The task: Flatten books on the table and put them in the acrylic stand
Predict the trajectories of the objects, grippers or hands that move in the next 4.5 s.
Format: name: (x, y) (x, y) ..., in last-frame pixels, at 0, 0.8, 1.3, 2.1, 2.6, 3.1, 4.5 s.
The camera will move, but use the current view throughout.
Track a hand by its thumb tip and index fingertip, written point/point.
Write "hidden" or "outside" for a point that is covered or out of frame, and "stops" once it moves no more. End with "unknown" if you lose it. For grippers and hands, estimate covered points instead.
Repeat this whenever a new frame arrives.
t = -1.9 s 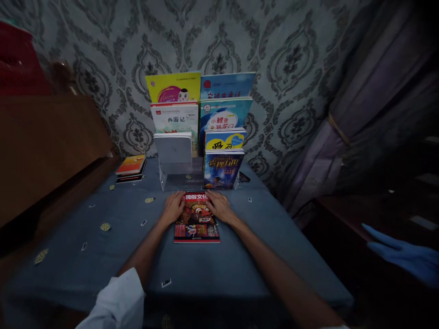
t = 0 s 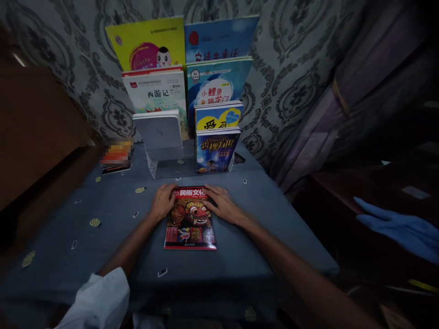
red and black book with a mask on its cover: (191, 218) (178, 240) (178, 241) (187, 244) (182, 213) (181, 189) (186, 190)
left hand: (173, 192)/(180, 187) (176, 197)/(183, 195) (177, 197)/(183, 194) (177, 197)/(184, 197) (179, 197)/(185, 195) (185, 205)/(187, 194) (165, 193)/(164, 186)
right hand: (204, 202)/(200, 191) (200, 272)/(199, 223) (193, 280)/(187, 236) (213, 227)/(197, 212) (205, 200)/(200, 196) (199, 185)/(200, 180) (202, 180)/(202, 177)

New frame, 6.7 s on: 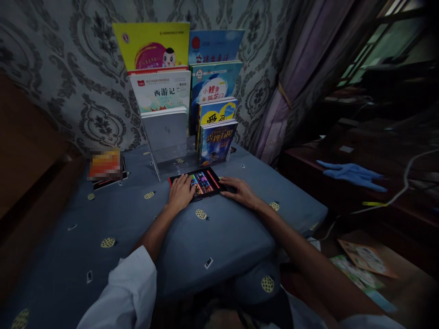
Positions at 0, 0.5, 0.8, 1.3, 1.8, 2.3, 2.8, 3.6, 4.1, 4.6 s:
red and black book with a mask on its cover: (197, 185) (196, 185) (196, 184) (196, 183) (195, 185) (197, 185) (198, 185) (201, 179) (202, 179) (207, 186)
left hand: (194, 185)/(192, 177) (194, 185)/(192, 178) (194, 185)/(192, 178) (193, 184)/(192, 177) (192, 185)/(191, 177) (191, 184)/(184, 176) (199, 190)/(198, 181) (207, 191)/(204, 188) (206, 187)/(203, 190) (221, 190)/(219, 182)
right hand: (220, 192)/(216, 182) (220, 192)/(216, 181) (219, 192)/(216, 181) (214, 189)/(210, 184) (202, 178)/(198, 172) (209, 174)/(204, 169) (208, 174)/(204, 170) (217, 189)/(211, 182) (217, 179)/(212, 172) (227, 175)/(222, 167)

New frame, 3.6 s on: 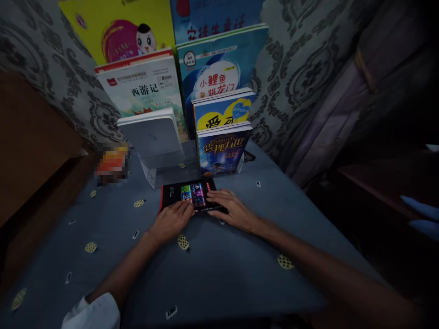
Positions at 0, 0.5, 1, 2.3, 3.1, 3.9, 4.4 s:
red and black book with a mask on its cover: (191, 196) (192, 197) (193, 209) (200, 211) (198, 210) (198, 216) (200, 218)
left hand: (193, 213)/(193, 207) (193, 209)/(191, 210) (208, 218)/(210, 206) (201, 202)/(196, 187) (198, 203)/(194, 187) (197, 211)/(189, 194) (201, 197)/(202, 188)
right hand: (208, 213)/(203, 202) (210, 200)/(207, 189) (221, 199)/(221, 186) (202, 194)/(195, 186) (204, 212)/(197, 197) (219, 238)/(209, 228) (223, 243)/(213, 235)

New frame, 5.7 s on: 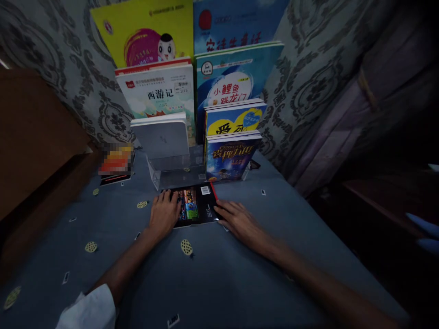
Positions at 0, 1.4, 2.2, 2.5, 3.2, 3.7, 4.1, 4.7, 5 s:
red and black book with a mask on its cover: (190, 205) (190, 206) (191, 222) (194, 224) (181, 202) (172, 198) (157, 138) (163, 134) (167, 137)
left hand: (179, 201)/(177, 193) (179, 201)/(182, 193) (192, 216)/(183, 207) (186, 214)/(178, 211) (163, 201)/(156, 198) (158, 205)/(155, 204) (141, 149)/(138, 151) (145, 143)/(143, 146) (147, 145)/(145, 147)
right hand: (218, 218)/(211, 209) (213, 222)/(207, 212) (216, 224)/(210, 212) (215, 218)/(226, 188) (196, 217)/(192, 216) (193, 209)/(188, 207) (180, 151)/(176, 147) (183, 144)/(178, 140) (184, 146)/(182, 143)

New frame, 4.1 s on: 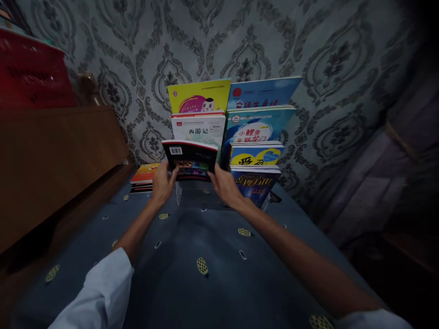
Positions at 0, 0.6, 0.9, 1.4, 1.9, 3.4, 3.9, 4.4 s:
left hand: (178, 167)/(175, 168) (181, 163)/(178, 165) (181, 165)/(179, 166) (182, 167)/(179, 163) (183, 157)/(186, 142) (181, 162)/(176, 146) unknown
right hand: (208, 174)/(205, 170) (211, 168)/(207, 164) (211, 170)/(209, 167) (213, 175)/(212, 160) (211, 179)/(210, 164) (207, 172)/(211, 156) (210, 170)/(210, 158) (210, 184)/(211, 168)

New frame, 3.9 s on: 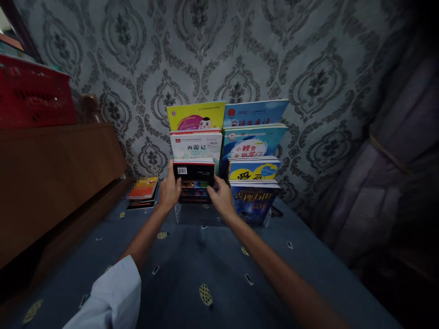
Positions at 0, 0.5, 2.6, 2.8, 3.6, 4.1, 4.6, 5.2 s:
orange and yellow book: (143, 189) (143, 189) hidden (145, 192) (145, 235) (149, 247) (154, 261) (154, 261)
right hand: (209, 186)/(209, 173) (209, 201)/(210, 184) (203, 255)/(195, 250) stops

